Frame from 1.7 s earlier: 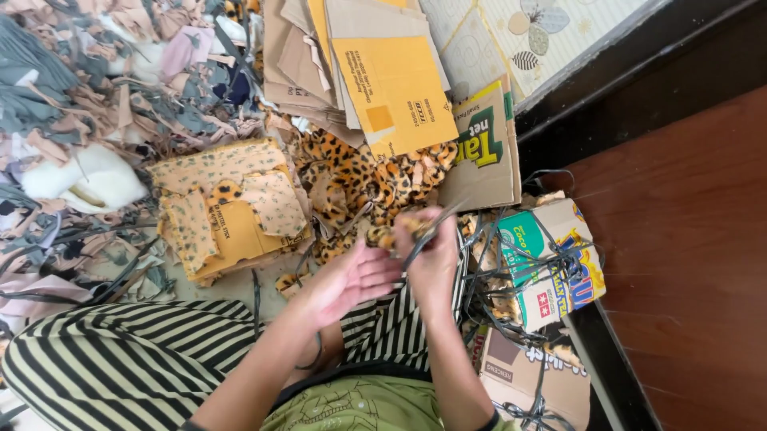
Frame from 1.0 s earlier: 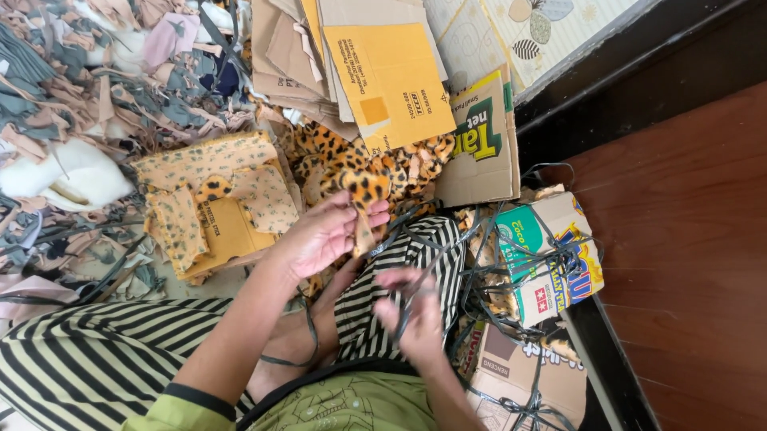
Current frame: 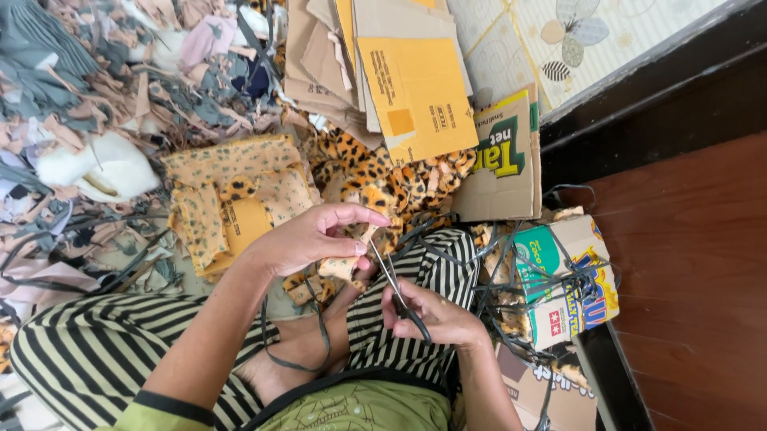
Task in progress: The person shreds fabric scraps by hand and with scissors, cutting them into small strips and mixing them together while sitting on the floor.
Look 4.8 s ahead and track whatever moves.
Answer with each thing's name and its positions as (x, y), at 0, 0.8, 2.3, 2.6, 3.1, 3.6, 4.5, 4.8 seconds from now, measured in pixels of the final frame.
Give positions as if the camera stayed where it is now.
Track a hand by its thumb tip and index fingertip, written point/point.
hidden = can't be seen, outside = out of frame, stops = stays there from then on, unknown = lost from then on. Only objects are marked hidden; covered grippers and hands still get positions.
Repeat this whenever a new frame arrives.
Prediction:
black-handled scissors: (395, 287) (363, 252) (276, 193) (314, 202) (345, 201) (347, 200) (347, 275) (354, 281)
leopard-print fleece scrap: (350, 254) (326, 320) (204, 275) (261, 254) (288, 245) (306, 247) (286, 274) (294, 278)
left hand: (367, 249)/(389, 222) (347, 298)/(363, 258) (186, 269)/(184, 259) (242, 250)/(241, 231) (223, 237)/(235, 230) (291, 250)/(313, 260) (294, 274)/(298, 240) (294, 279)/(305, 244)
right hand: (391, 331)/(382, 306) (355, 298)/(340, 278) (266, 216)/(274, 197) (294, 220)/(297, 209) (318, 233)/(324, 210) (320, 222)/(321, 192) (357, 320)/(351, 299) (362, 314)/(359, 293)

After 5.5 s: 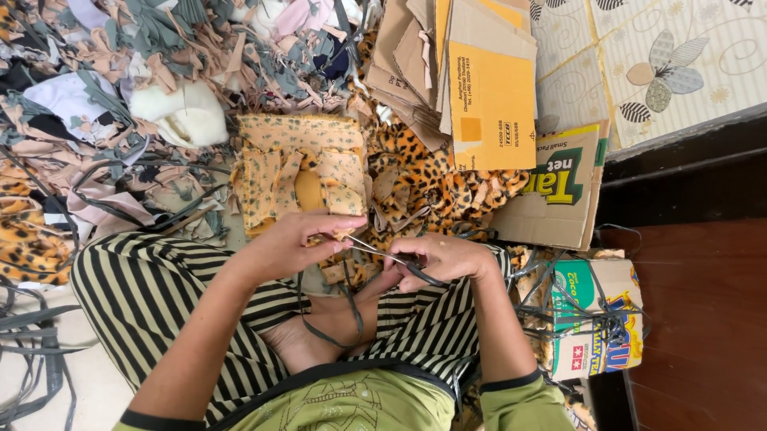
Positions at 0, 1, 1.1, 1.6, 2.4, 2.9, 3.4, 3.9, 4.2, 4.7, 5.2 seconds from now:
black-handled scissors: (391, 256) (381, 189) (356, 196) (291, 164) (303, 160) (360, 222) (315, 204) (324, 207) (332, 198) (348, 204) (369, 193)
leopard-print fleece scrap: (337, 243) (296, 253) (294, 262) (303, 253) (302, 263) (320, 261) (302, 221) (296, 213) (296, 213) hidden hidden
left hand: (340, 247)/(368, 223) (305, 265)/(328, 226) (300, 271)/(327, 239) (312, 246)/(313, 214) (308, 249)/(312, 224) (315, 236)/(313, 227) (298, 236)/(301, 216) (276, 224)/(267, 203) (280, 228)/(266, 207) (284, 202)/(288, 194) (302, 200)/(326, 197)
right hand: (397, 290)/(387, 268) (360, 211)/(356, 200) (331, 202)/(334, 192) (286, 192)/(289, 171) (288, 183)/(303, 172) (328, 252)/(339, 232) (327, 219)/(322, 201) (321, 217)/(322, 204) (318, 217)/(320, 202) (317, 244)/(322, 217) (341, 209)/(345, 194)

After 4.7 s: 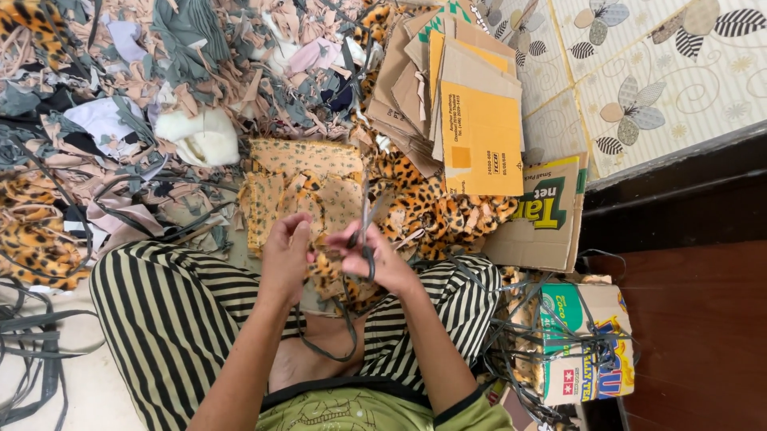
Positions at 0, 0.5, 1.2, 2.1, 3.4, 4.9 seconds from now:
black-handled scissors: (364, 227) (384, 218) (401, 232) (428, 244) (412, 253) (328, 202)
leopard-print fleece strip: hidden (360, 241) (375, 222) (390, 236) (400, 245) (315, 216)
left hand: (303, 224)/(306, 217) (322, 222)/(342, 221) (374, 240)/(367, 234) (389, 220)/(398, 206) (407, 258)/(428, 232) (326, 265)/(321, 235)
right hand: (335, 265)/(339, 239) (358, 232)/(361, 218) (377, 246)/(391, 212) (385, 259)/(401, 238) (394, 287)/(384, 261) (333, 212)/(328, 186)

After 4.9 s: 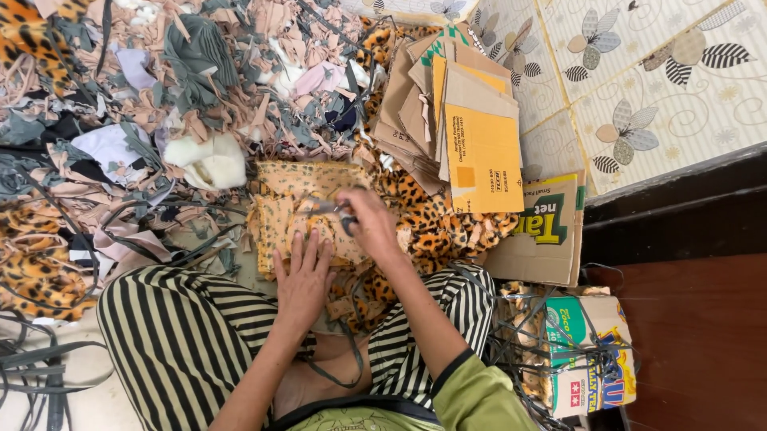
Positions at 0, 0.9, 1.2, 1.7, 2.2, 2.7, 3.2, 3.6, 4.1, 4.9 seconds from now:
black-handled scissors: (336, 210) (364, 192) (358, 197) (339, 202) (387, 185) (381, 171) (381, 173) (386, 184) (375, 193) (360, 192)
left hand: (334, 272)/(328, 242) (302, 211)/(290, 212) (313, 208)/(307, 192) (320, 222)/(308, 192) (262, 198)/(255, 183) (274, 186)/(270, 184) (272, 186)/(269, 183) (265, 189)/(261, 185) (270, 204)/(266, 200) (334, 243)/(307, 214)
right hand: (340, 220)/(336, 194) (348, 212)/(360, 198) (345, 219)/(355, 201) (338, 226)/(342, 205) (377, 203)/(384, 189) (370, 195)/(380, 178) (368, 193)/(383, 181) (379, 206)/(388, 191) (367, 210)/(375, 194) (349, 211)/(360, 193)

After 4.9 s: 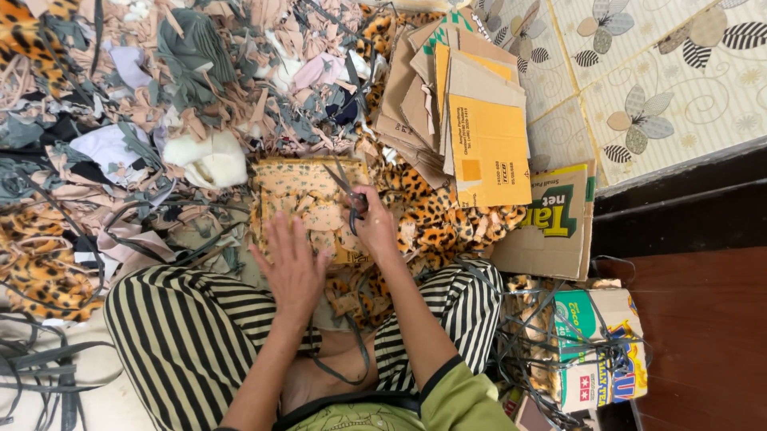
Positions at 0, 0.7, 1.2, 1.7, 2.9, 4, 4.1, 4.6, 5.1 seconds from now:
black-handled scissors: (351, 195) (367, 227) (341, 201) (343, 201) (407, 218) (411, 245) stops
gray-green fabric bundle: (195, 54) (195, 54) (195, 54) (195, 54) (195, 54) (195, 54) (195, 54) (179, 72) (186, 117)
left hand: (327, 246)/(298, 218) (330, 245)/(295, 222) (347, 246)/(318, 213) (332, 239)/(316, 213) (403, 232)/(406, 220) (265, 173)/(258, 168) (267, 174)/(256, 171) (227, 142)/(188, 110) (217, 148)/(187, 149)
right hand: (342, 213)/(354, 194) (350, 236)/(362, 224) (328, 221)/(338, 205) (325, 221)/(341, 201) (401, 236)/(401, 227) (264, 171)/(269, 117) (269, 168)/(267, 124) (248, 125)/(256, 99) (252, 129)/(248, 110)

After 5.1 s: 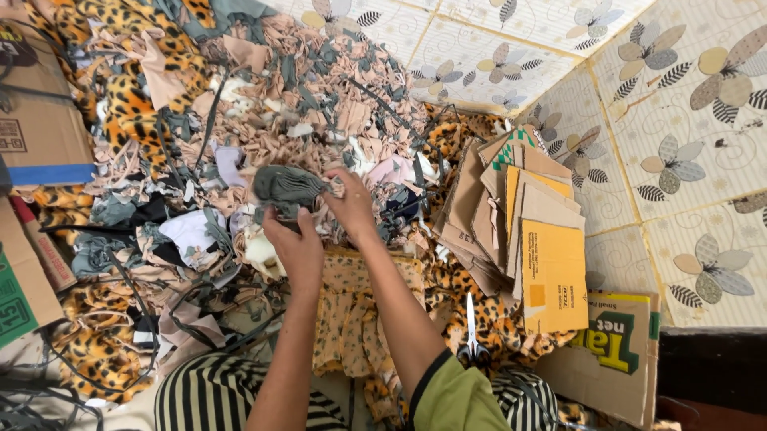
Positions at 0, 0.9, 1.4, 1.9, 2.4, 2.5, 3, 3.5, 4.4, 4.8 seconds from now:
gray-green fabric bundle: (289, 188) (311, 207) (298, 170) (306, 160) stops
bunch of shredded pink and gray fabric: hidden (318, 176) (367, 186) (376, 191) (390, 215) (398, 245) (375, 290) (374, 288) (366, 278) (368, 280)
left hand: (299, 211)/(270, 207) (302, 207)/(279, 212) (313, 194)/(276, 193) (339, 177)/(346, 185) (398, 208)/(370, 208) (384, 240)/(371, 255) (357, 298)/(341, 307) (362, 285)/(344, 279) (351, 289)/(344, 282) (359, 295)/(353, 277)
right hand: (323, 191)/(323, 174) (327, 204)/(329, 185) (400, 163)/(434, 169) (403, 180)/(418, 191) (420, 211)/(429, 213) (432, 246)/(440, 244) (385, 299)/(400, 265) (391, 276)/(390, 265) (372, 261)/(377, 250) (377, 264)/(381, 246)

